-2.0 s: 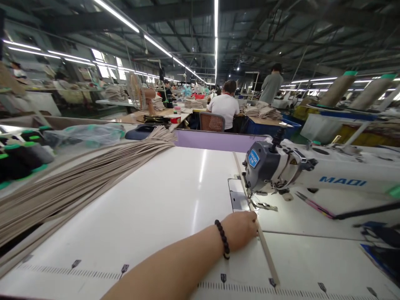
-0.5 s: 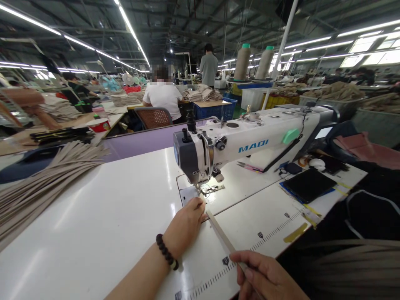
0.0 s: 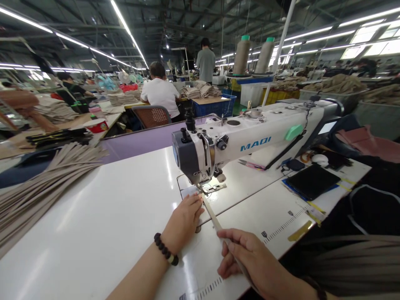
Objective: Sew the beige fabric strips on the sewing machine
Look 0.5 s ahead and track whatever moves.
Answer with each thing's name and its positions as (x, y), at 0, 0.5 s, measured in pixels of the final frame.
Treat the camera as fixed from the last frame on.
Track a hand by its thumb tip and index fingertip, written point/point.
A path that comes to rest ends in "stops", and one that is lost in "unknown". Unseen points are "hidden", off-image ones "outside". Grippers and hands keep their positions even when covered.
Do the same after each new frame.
right hand: (223, 241)/(217, 236) (219, 233)/(213, 227)

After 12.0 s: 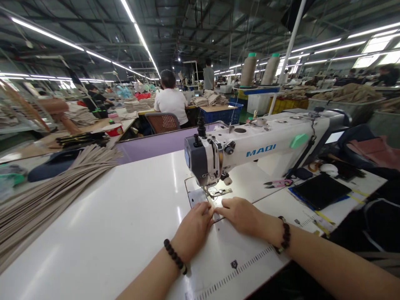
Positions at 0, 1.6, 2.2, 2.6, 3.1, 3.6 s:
beige fabric strip: (209, 198) (203, 188) (201, 188) (176, 176) (165, 186) (171, 200)
left hand: (213, 218)/(218, 215) (197, 181)/(202, 183) unknown
right hand: (225, 213)/(219, 215) (220, 203)/(212, 203) stops

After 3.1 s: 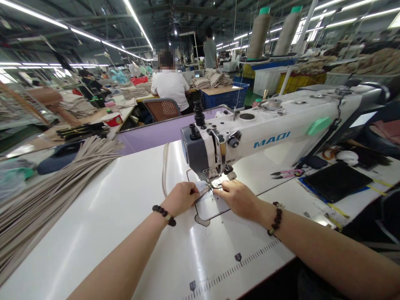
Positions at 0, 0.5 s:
beige fabric strip: (164, 180) (171, 193)
left hand: (196, 193)/(197, 198) (206, 205)/(209, 208)

